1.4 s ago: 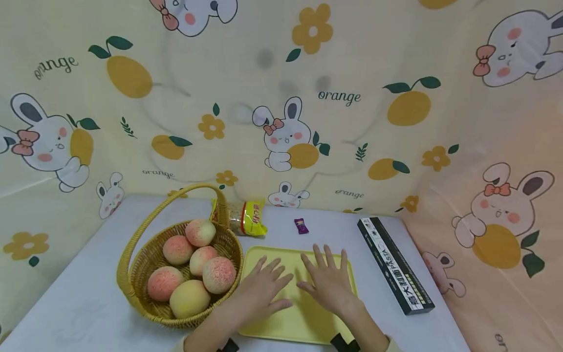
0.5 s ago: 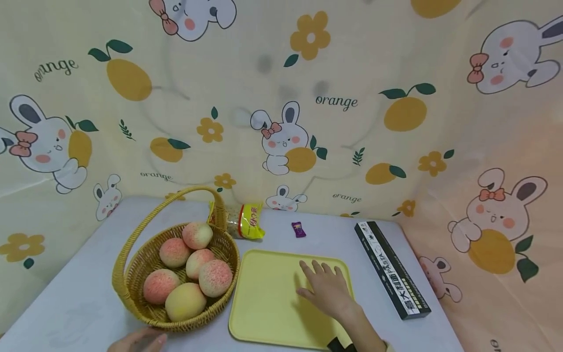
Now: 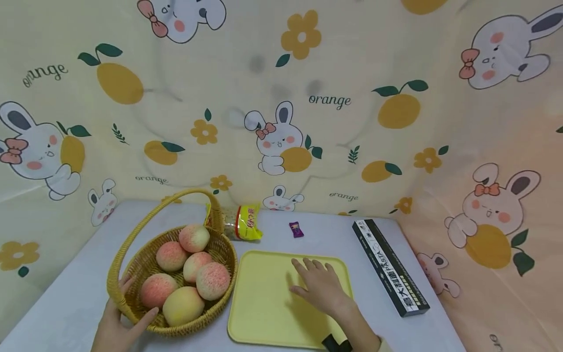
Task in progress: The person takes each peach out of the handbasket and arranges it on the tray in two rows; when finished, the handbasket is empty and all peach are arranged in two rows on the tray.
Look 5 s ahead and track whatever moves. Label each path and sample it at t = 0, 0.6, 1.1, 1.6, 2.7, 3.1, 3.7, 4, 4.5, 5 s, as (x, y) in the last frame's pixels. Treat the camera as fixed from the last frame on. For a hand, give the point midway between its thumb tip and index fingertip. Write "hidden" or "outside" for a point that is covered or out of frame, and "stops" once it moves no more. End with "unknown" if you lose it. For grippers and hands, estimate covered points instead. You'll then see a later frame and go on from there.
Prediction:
pink speckled peach: (213, 281) (213, 281) (213, 281) (212, 281) (243, 257) (258, 267) (257, 264) stops
right hand: (296, 274) (239, 271) (216, 278) (214, 278) (245, 254) (260, 262) (260, 257) (259, 256) (256, 249) (231, 244)

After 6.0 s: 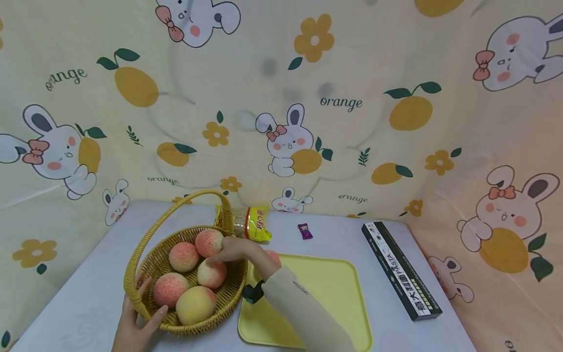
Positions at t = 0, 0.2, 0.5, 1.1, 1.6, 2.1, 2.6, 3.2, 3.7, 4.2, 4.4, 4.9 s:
pink speckled peach: (212, 273) (210, 273) (209, 274) (209, 274) (210, 273) (213, 264) (227, 253) (265, 244) (294, 247) (299, 264) (300, 265) (303, 269)
right hand: (222, 261) (217, 263) (214, 264) (213, 265) (213, 263) (216, 260) (230, 249) (268, 240) (296, 244) (303, 259) (304, 261) (307, 263)

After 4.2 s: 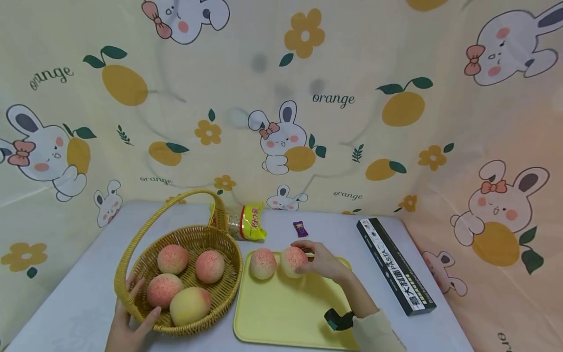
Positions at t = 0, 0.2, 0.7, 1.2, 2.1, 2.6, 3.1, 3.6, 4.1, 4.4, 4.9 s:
right hand: (298, 257) (299, 259) (302, 261) (302, 264) (301, 263) (303, 256) (291, 243) (248, 240) (210, 256) (202, 258) (208, 259)

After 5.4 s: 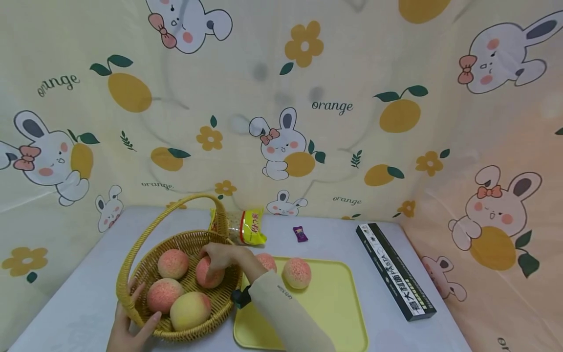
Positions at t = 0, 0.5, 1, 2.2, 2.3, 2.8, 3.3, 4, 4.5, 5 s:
pink speckled peach: (209, 273) (209, 272) (208, 271) (219, 255) (225, 254) (271, 247) (323, 252) (328, 275) stops
right hand: (208, 269) (207, 270) (206, 268) (218, 252) (224, 250) (272, 241) (324, 247) (331, 269) (332, 272) (333, 273)

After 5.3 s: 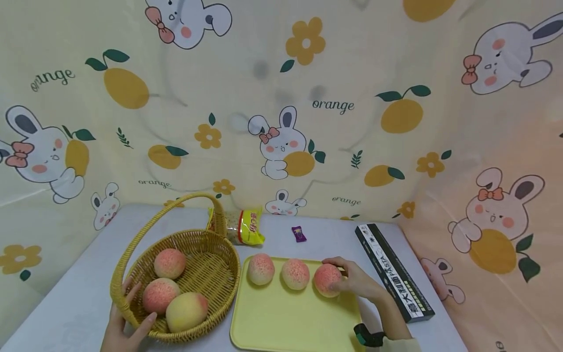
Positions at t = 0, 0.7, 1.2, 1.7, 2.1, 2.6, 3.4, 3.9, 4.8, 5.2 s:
right hand: (330, 274) (330, 275) (330, 275) (330, 269) (312, 254) (263, 251) (198, 290) (191, 295) (189, 306) (188, 309)

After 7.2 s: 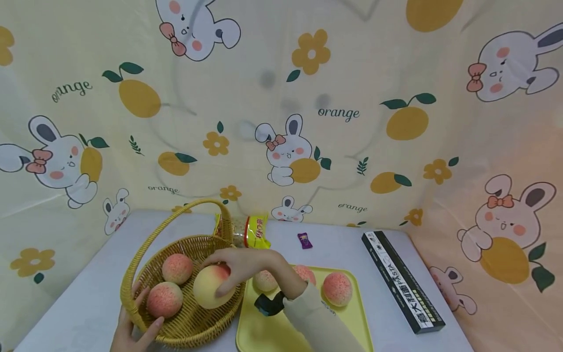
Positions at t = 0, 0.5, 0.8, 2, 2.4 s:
large yellow peach: (214, 286) (249, 289) (266, 299) (262, 320) (262, 320)
right hand: (213, 280) (250, 285) (267, 296) (261, 316) (261, 316)

